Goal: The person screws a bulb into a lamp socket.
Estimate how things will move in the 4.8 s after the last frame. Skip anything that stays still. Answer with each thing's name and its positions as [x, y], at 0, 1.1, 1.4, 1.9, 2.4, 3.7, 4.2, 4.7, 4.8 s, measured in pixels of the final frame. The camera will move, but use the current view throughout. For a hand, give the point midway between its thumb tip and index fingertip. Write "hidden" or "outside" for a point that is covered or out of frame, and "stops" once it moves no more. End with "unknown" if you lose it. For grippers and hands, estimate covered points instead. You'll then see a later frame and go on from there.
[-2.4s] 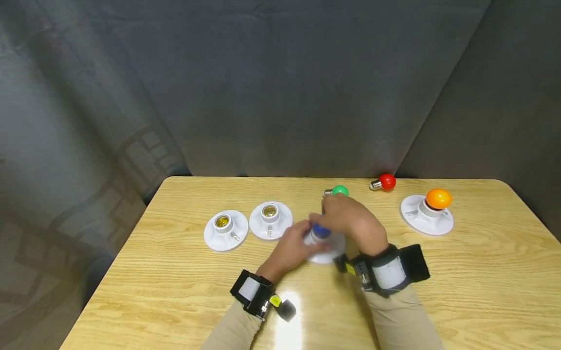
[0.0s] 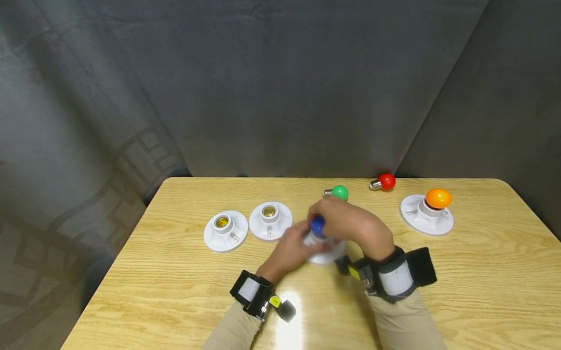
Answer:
right hand: [323, 232] [320, 228] [322, 227] [318, 224] [320, 219] [322, 230] [322, 229] [320, 224] [320, 223]

